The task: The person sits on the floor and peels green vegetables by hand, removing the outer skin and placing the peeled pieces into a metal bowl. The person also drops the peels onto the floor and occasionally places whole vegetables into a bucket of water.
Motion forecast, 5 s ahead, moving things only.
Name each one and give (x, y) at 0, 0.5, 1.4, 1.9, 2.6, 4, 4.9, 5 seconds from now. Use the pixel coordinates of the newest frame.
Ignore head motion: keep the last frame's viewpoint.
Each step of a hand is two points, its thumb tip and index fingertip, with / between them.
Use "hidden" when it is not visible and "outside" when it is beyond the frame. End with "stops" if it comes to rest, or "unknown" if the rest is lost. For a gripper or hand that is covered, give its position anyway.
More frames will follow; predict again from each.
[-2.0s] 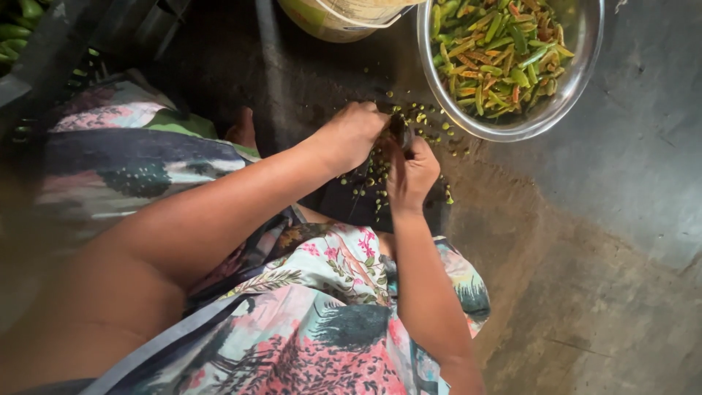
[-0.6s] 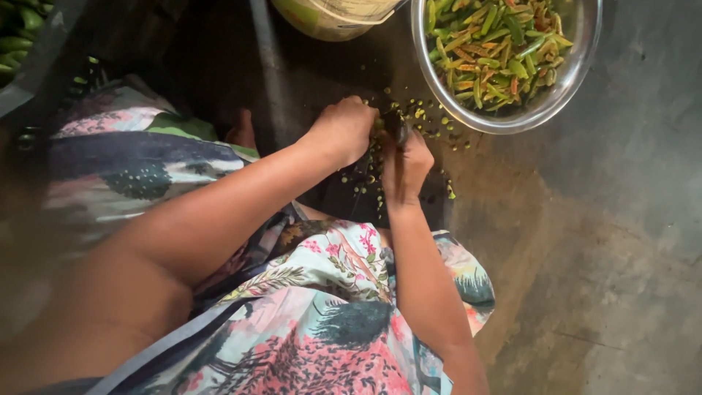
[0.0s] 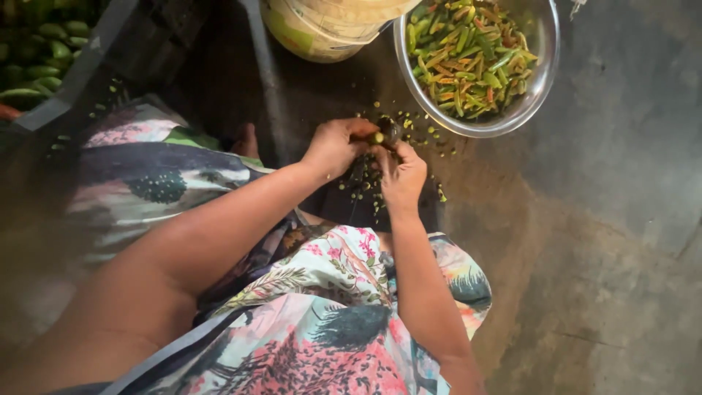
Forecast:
small green ivy gourd: (376, 138) (384, 148) (369, 143) (367, 136) (372, 136) (355, 126) (370, 140) (370, 140)
left hand: (369, 147)/(374, 129) (375, 150)/(382, 139) (367, 146)/(368, 137) (364, 134)/(369, 129) (368, 141)/(367, 128) (365, 135)/(366, 124) stops
right hand: (379, 149)/(380, 143) (391, 158)/(391, 150) (368, 154)/(368, 149) (367, 148)/(369, 145) (376, 150)/(377, 147) (391, 147)/(392, 137) (374, 144)/(372, 139) (374, 146)/(371, 140)

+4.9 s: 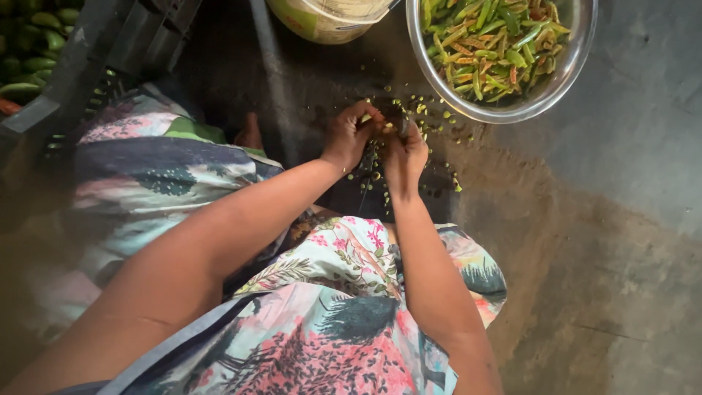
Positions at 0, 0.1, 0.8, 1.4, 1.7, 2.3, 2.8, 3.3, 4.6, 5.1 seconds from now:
small green ivy gourd: (384, 126) (384, 126) (418, 106) (418, 120) (371, 116) (398, 125) (398, 125) (406, 107) (382, 114) (402, 91)
left hand: (375, 125)/(378, 120) (379, 121)/(380, 117) (389, 107)/(390, 102) (386, 113)/(387, 109) (371, 122)/(379, 119) (383, 132)/(386, 117) (379, 121)/(381, 111) (382, 101)/(385, 92) (379, 107)/(378, 105) (385, 89)/(384, 84)
right hand: (388, 131)/(387, 125) (388, 132)/(385, 126) (406, 108)/(404, 108) (420, 123)/(417, 112) (394, 138)/(396, 127) (385, 130)/(394, 129) (397, 127)/(399, 121) (399, 109)/(405, 102) (388, 114)/(388, 115) (397, 92)/(396, 83)

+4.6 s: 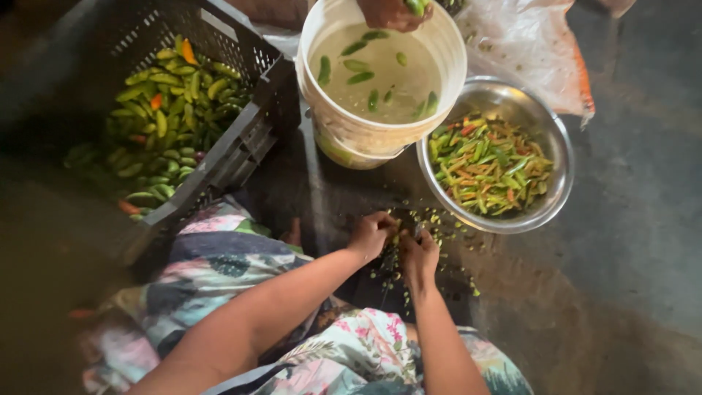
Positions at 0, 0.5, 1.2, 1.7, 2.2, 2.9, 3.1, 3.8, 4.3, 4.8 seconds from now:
small green ivy gourd: (399, 234) (415, 215) (435, 218) (434, 239) hidden hidden hidden hidden hidden hidden
left hand: (397, 228)/(396, 226) (401, 213)/(400, 210) (399, 210)/(400, 204) (390, 234)/(397, 233) (384, 221)/(376, 214) (385, 247)/(379, 232) (384, 247)/(377, 231) (388, 248)/(379, 234) (405, 234)/(390, 237) (433, 197)/(442, 229)
right hand: (404, 234)/(405, 234) (412, 217)/(410, 210) (423, 218)/(428, 209) (423, 253)/(423, 240) (486, 145)/(483, 138) (446, 132)/(440, 138) (443, 143)/(443, 144) (426, 164)/(426, 145) (451, 156)/(456, 150) (435, 227)/(445, 212)

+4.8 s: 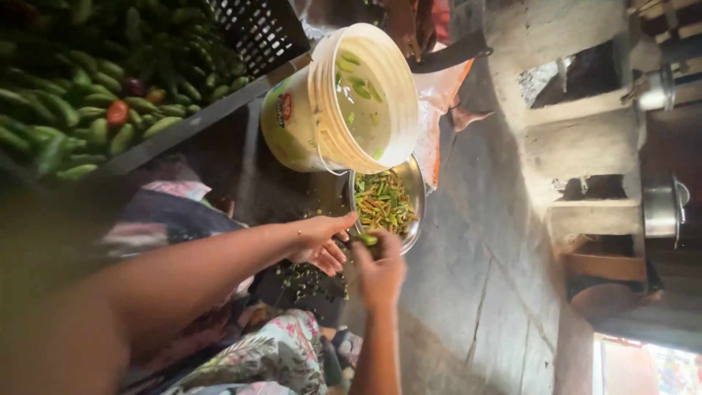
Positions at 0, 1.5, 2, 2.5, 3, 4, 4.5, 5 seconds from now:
green ivy gourd with orange flesh: (367, 239) hidden hidden (349, 269) (303, 261) (299, 238) (297, 228) (302, 241)
left hand: (349, 217)/(345, 244) (332, 226)/(346, 225) (330, 253)/(329, 257) (317, 247)/(319, 247) (296, 269)/(298, 261) (292, 240)/(291, 237) (300, 235)/(300, 224) (296, 244)/(304, 235)
right hand: (357, 245)/(368, 236) (345, 269)/(346, 262) (346, 265)/(355, 258) (353, 266)/(353, 258) (306, 267)/(306, 260) (303, 247)/(308, 248) (307, 255)/(319, 245) (306, 251)/(304, 253)

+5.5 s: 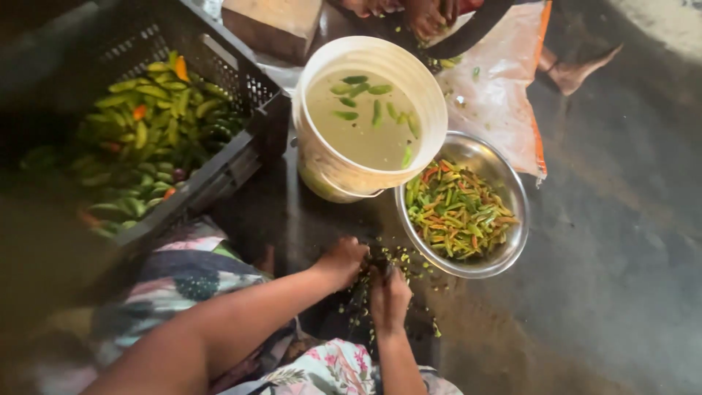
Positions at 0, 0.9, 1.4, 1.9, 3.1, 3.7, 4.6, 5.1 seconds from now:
green ivy gourd with orange flesh: (375, 270) (380, 268) (375, 268) (372, 269) (369, 270) (368, 254) (371, 278) (375, 278)
left hand: (358, 262)/(361, 259) (370, 269)/(376, 259) (367, 269)/(370, 261) (365, 268)/(366, 264) (366, 262)/(364, 261) (371, 247)/(370, 249) (364, 278)/(367, 263) (365, 278)/(366, 271)
right hand: (375, 269)/(378, 264) (383, 278)/(383, 273) (378, 277)/(377, 272) (377, 275)/(377, 278) (372, 275)/(367, 276) (388, 265)/(388, 262) (372, 286)/(376, 278) (383, 287)/(384, 278)

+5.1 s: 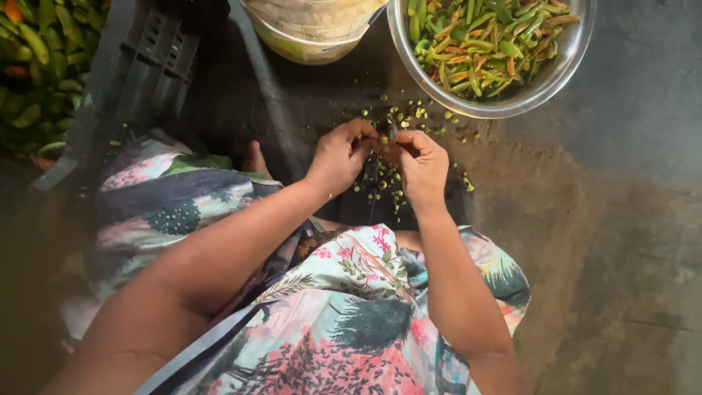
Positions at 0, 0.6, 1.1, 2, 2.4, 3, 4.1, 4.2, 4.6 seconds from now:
green ivy gourd with orange flesh: (384, 140) (384, 135) (422, 115) (386, 150) (384, 142) (386, 139) (417, 132) (406, 160) (398, 175)
dark green ivy gourd: hidden hidden hidden (354, 177) hidden hidden hidden hidden (358, 162)
left hand: (372, 143)/(371, 135) (374, 141)/(373, 132) (374, 96)/(370, 94) (376, 147)/(389, 151) (378, 151)/(377, 143) (375, 143)/(377, 136) (369, 107)/(366, 103) (372, 134)/(370, 129) (364, 144)/(377, 133)
right hand: (395, 148)/(394, 138) (392, 144)/(389, 134) (429, 116)/(434, 114) (380, 161)/(384, 156) (378, 156)/(386, 153) (392, 149)/(393, 141) (426, 124)/(425, 119) (425, 143)/(416, 140) (397, 152)/(398, 147)

